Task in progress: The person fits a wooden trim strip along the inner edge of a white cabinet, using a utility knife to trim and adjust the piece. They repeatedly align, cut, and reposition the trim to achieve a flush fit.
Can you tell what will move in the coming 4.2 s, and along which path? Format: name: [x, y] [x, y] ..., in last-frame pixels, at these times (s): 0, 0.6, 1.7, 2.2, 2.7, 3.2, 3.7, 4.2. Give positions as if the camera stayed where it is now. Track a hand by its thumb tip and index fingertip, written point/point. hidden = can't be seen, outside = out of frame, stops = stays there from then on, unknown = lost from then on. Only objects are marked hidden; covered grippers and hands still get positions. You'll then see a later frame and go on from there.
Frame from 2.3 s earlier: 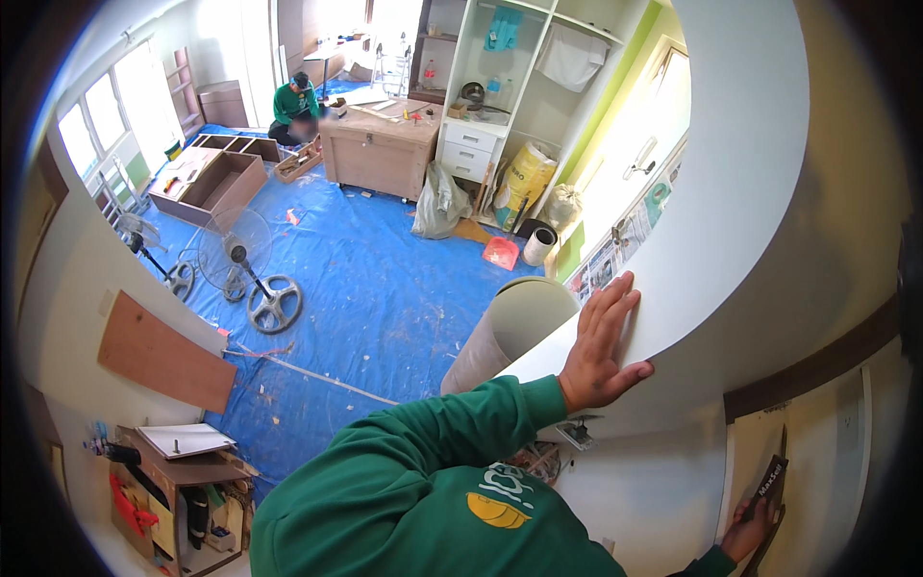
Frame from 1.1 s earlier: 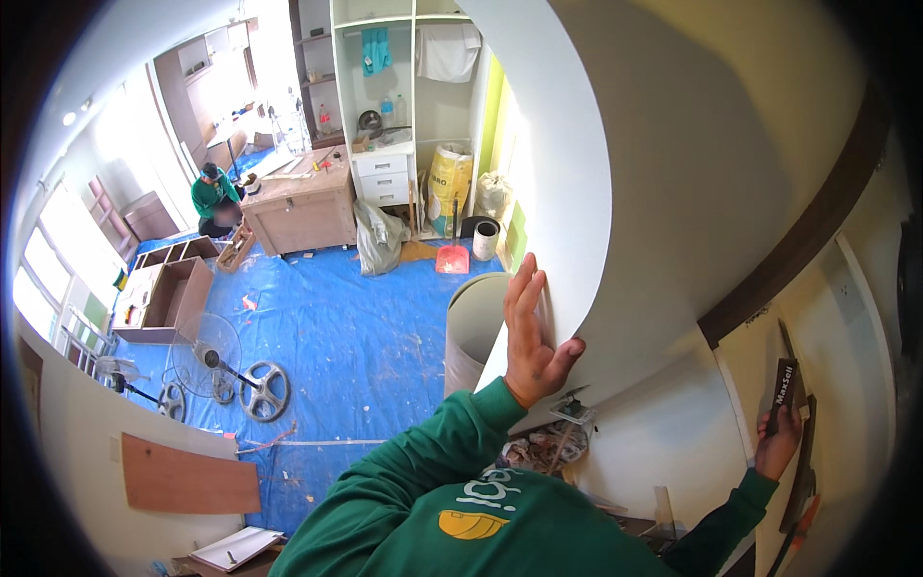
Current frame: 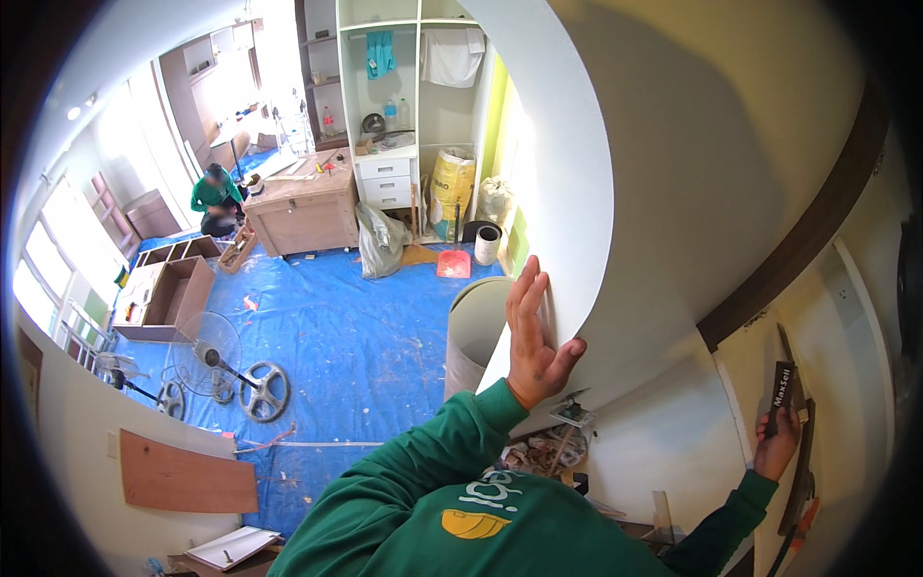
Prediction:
left hand: [582, 339]/[540, 271] [580, 343]/[538, 272] [563, 342]/[540, 281] [575, 345]/[531, 280] [776, 570]/outside [773, 564]/[770, 572] [669, 496]/[672, 500] [655, 495]/[657, 499]
right hand: [785, 407]/[779, 407] [786, 406]/[780, 408] [776, 410]/[767, 414] [773, 412]/[765, 416] [775, 405]/[767, 406] [769, 397]/[759, 401] [776, 404]/[773, 414] [784, 408]/[786, 415]

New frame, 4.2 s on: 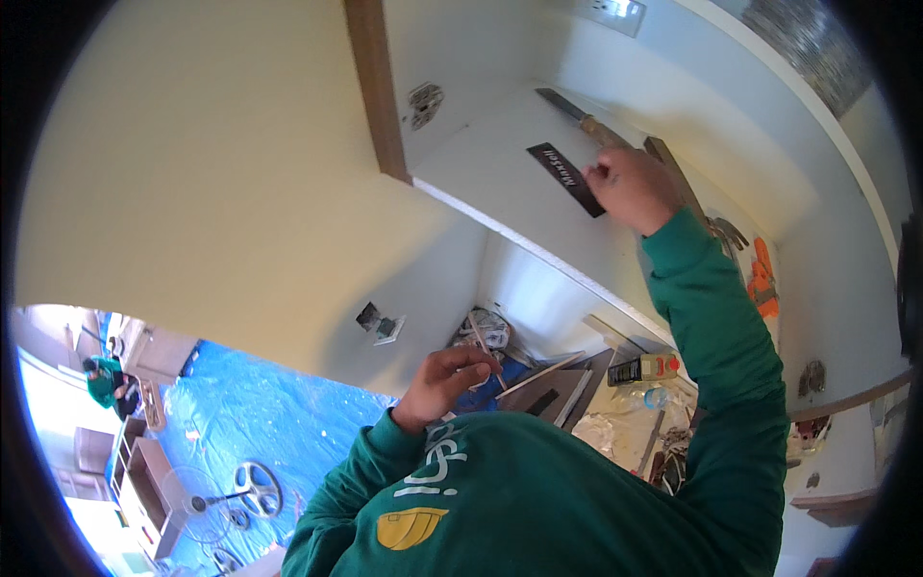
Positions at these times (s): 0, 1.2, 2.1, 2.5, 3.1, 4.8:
wooden-handled chisel: [593, 127] [594, 168] [506, 276] [517, 264] stops
left hand: [483, 371]/[497, 370] [485, 330]/[501, 325] [446, 218]/[462, 203] [454, 203]/[475, 204] [451, 197]/[469, 196] [451, 200]/[473, 210]
right hand: [592, 168]/[607, 173] [616, 207]/[622, 188] [535, 327]/[530, 297] [559, 316]/[551, 295] [554, 310]/[547, 293] [557, 310]/[551, 304]

